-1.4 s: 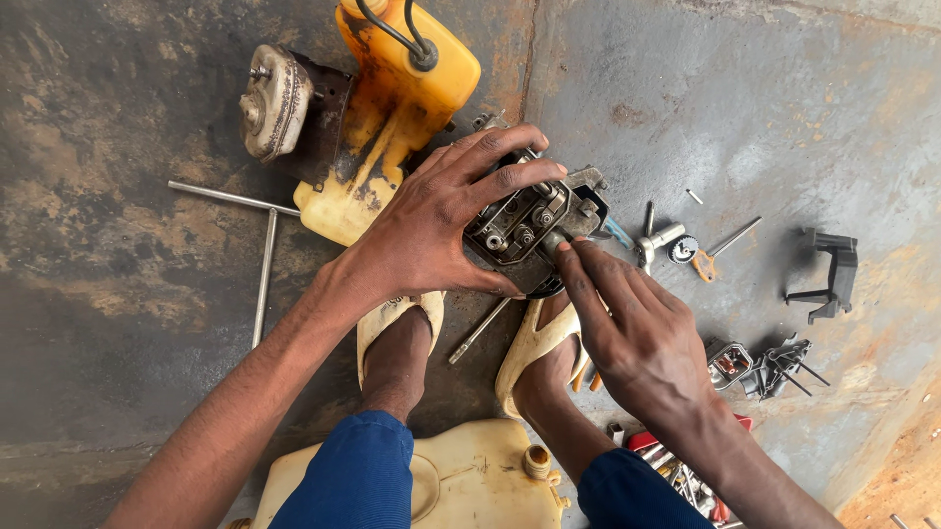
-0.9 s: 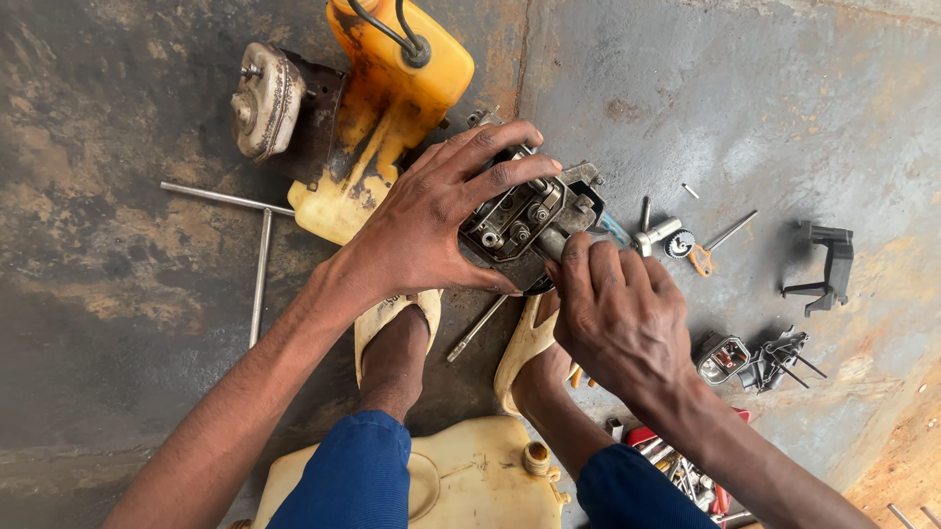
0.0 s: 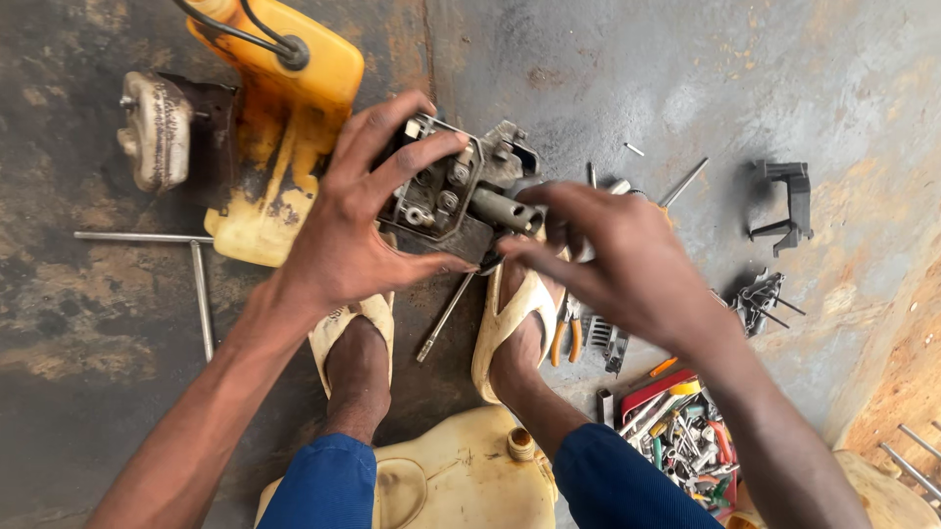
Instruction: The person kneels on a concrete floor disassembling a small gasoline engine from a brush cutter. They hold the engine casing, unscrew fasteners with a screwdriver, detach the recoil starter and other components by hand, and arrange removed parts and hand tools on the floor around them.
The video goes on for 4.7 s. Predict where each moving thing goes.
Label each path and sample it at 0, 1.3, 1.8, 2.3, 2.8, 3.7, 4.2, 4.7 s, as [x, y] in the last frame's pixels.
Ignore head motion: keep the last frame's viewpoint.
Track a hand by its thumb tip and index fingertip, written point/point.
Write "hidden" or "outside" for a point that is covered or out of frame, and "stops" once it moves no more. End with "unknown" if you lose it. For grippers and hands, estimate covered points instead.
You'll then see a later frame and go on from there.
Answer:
small metal engine block: [448, 188] [471, 189] [445, 190] [430, 193] [430, 203] [433, 207] [421, 197] [427, 202]
tubular spark plug socket: [504, 210] [510, 243] [500, 245] [507, 246] [500, 247] [500, 247] [483, 241] [495, 245]
screwdriver with orange T-handle: [673, 195] [677, 199] [598, 164] [453, 190] [429, 161] [423, 175] [467, 164] [461, 188]
left hand: [468, 273]/[474, 146] [503, 266]/[501, 228] [487, 262]/[493, 230] [484, 255]/[496, 217] [480, 260]/[483, 221] [489, 262]/[491, 220] [484, 256]/[475, 196] [490, 264]/[448, 177]
right hand: [513, 247]/[526, 207] [690, 204]/[689, 146] [583, 169]/[567, 110] [492, 205]/[403, 201] [413, 181]/[363, 169] [415, 195]/[411, 182] [446, 172]/[406, 143] [469, 216]/[452, 232]

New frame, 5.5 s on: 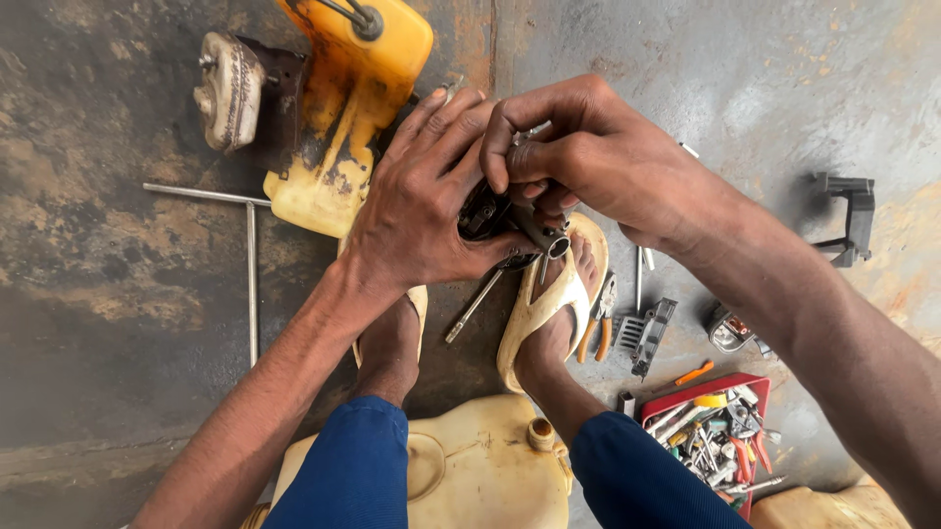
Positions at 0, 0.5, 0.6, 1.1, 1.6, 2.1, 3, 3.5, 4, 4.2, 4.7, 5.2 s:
small metal engine block: [485, 198] [495, 187] [497, 188] [510, 199] [509, 207] [528, 202] [539, 207] [541, 210] [542, 213] [543, 214] [554, 207] [544, 190]
tubular spark plug socket: [545, 235] [549, 230] [549, 228] [557, 254] [548, 276] [576, 272] [577, 279] [580, 279] [575, 277] [573, 278] [577, 273] [582, 280]
screwdriver with orange T-handle: [547, 198] [560, 199] [559, 205] [574, 216] [588, 226] [612, 214] hidden hidden [613, 263] [611, 265] [617, 259] [690, 219]
left hand: [533, 240]/[513, 133] [535, 289]/[517, 124] [538, 274]/[525, 123] [544, 275]/[539, 160] [525, 301]/[553, 194] [575, 324]/[575, 178] [560, 306]/[564, 174] [562, 311]/[565, 173] [568, 313]/[573, 171] [561, 310]/[570, 173] [560, 310]/[587, 163] [576, 299]/[592, 254]
right hand: [501, 167]/[508, 189] [522, 159]/[523, 173] [527, 149]/[526, 167] [564, 172]/[559, 160] [553, 204]/[555, 186] [578, 203]/[582, 167] [591, 215]/[617, 224] [599, 212]/[616, 233] [600, 211]/[608, 222] [601, 211]/[608, 221] [614, 209]/[618, 222] [670, 210]/[674, 180]

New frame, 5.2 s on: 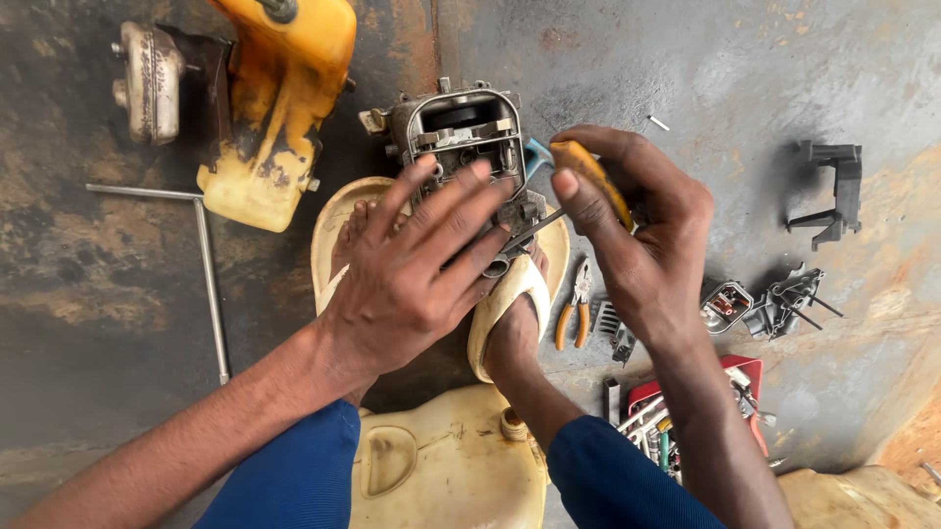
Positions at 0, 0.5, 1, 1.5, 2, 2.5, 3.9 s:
tubular spark plug socket: [494, 260] [400, 253] [318, 247] [302, 258] [291, 266] [283, 264] [292, 265]
screwdriver with orange T-handle: [584, 184] [740, 171] [684, 204] [654, 207] stops
left hand: [492, 281]/[500, 231] [498, 299]/[512, 273] [345, 251]/[345, 214] [304, 285]/[303, 261] [289, 279]/[285, 245] [286, 286]/[281, 246] [300, 280]/[290, 242]
right hand: [554, 174]/[563, 140] [760, 155]/[764, 146] [675, 220]/[707, 201] [499, 280]/[508, 257] [479, 263]/[490, 250] [479, 256]/[484, 243] [555, 313]/[595, 279]

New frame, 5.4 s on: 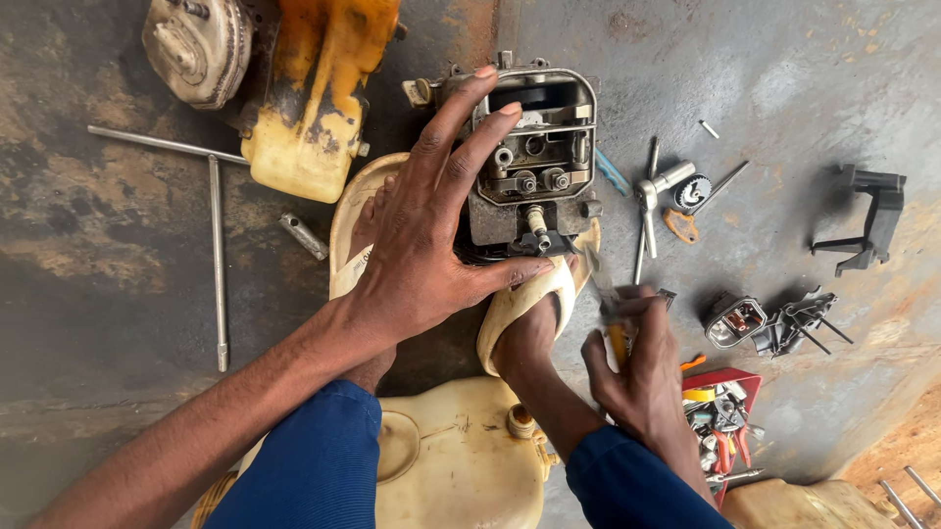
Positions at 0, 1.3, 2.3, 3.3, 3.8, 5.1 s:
orange-handled pliers: [612, 309] [617, 292] [616, 285] [627, 328] [605, 298] [593, 257]
left hand: [550, 279]/[510, 118] [536, 275]/[498, 122] [542, 271]/[494, 121] stops
right hand: [603, 336]/[630, 311] [611, 277]/[623, 267] [602, 264]/[615, 263] [603, 283]/[625, 289] [613, 273]/[627, 271] [620, 268]/[625, 254]

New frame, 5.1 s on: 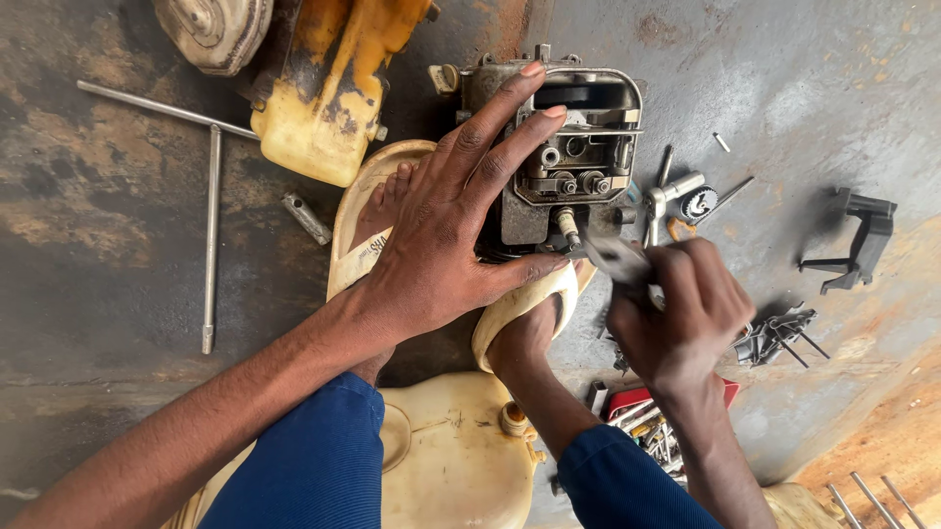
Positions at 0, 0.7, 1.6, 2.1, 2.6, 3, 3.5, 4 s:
small metal engine block: [557, 156] [556, 157] [557, 154] [557, 152] [554, 152] [560, 153] [556, 148] [578, 143]
orange-handled pliers: [625, 267] [616, 250] [611, 292] [621, 283] [676, 194] [679, 97] stops
left hand: [562, 278]/[548, 126] [564, 276]/[548, 124] [561, 273]/[541, 127] [560, 276]/[546, 123] [560, 280]/[541, 125] [545, 279]/[547, 106] [537, 274]/[562, 64] [591, 240]/[566, 72]
right hand: [639, 277]/[647, 265] [639, 267]/[649, 253] [616, 283]/[622, 270] [617, 291]/[627, 260] [655, 216]/[681, 194] [688, 128]/[700, 66] [605, 255]/[625, 192] [564, 272]/[608, 214]

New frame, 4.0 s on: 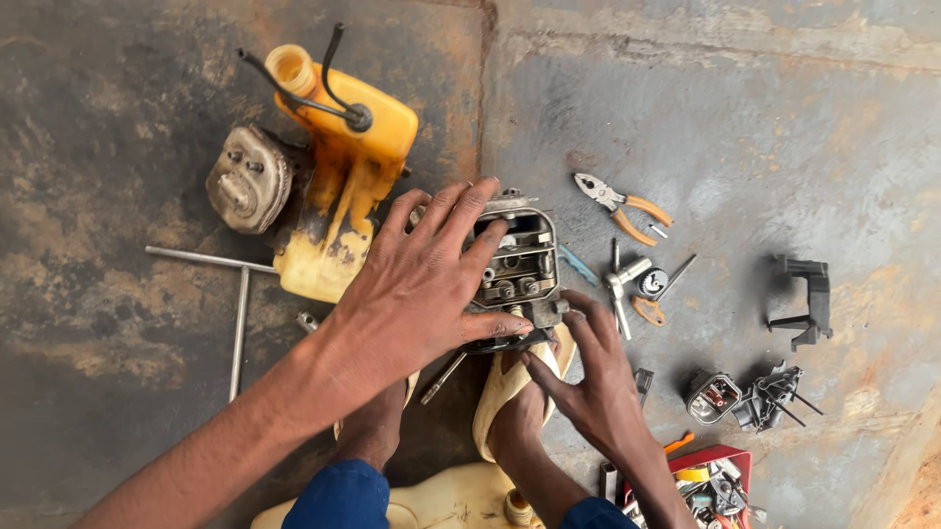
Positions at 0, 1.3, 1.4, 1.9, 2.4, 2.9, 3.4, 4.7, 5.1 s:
small metal engine block: [507, 269] [534, 274] [534, 270] [538, 258] [541, 242] [533, 206] [501, 205] [475, 204] [486, 215]
screwdriver with orange T-handle: [657, 301] [657, 301] [657, 301] [657, 301] [657, 301] [666, 293] [739, 305] [552, 282] [550, 340]
left hand: [527, 338]/[492, 222] [561, 324]/[512, 231] [558, 320]/[512, 229] [553, 311]/[515, 220] [566, 319]/[529, 203] [538, 217]/[489, 152] [504, 213]/[466, 151] [477, 207]/[439, 156] [489, 211]/[494, 175]
right hand: [528, 362]/[556, 311] [573, 358]/[585, 321] [587, 346]/[598, 317] [591, 330]/[600, 301] [670, 310]/[686, 289] [657, 308]/[681, 283] [731, 324]/[734, 286] [558, 280]/[537, 238] [539, 362]/[530, 307]

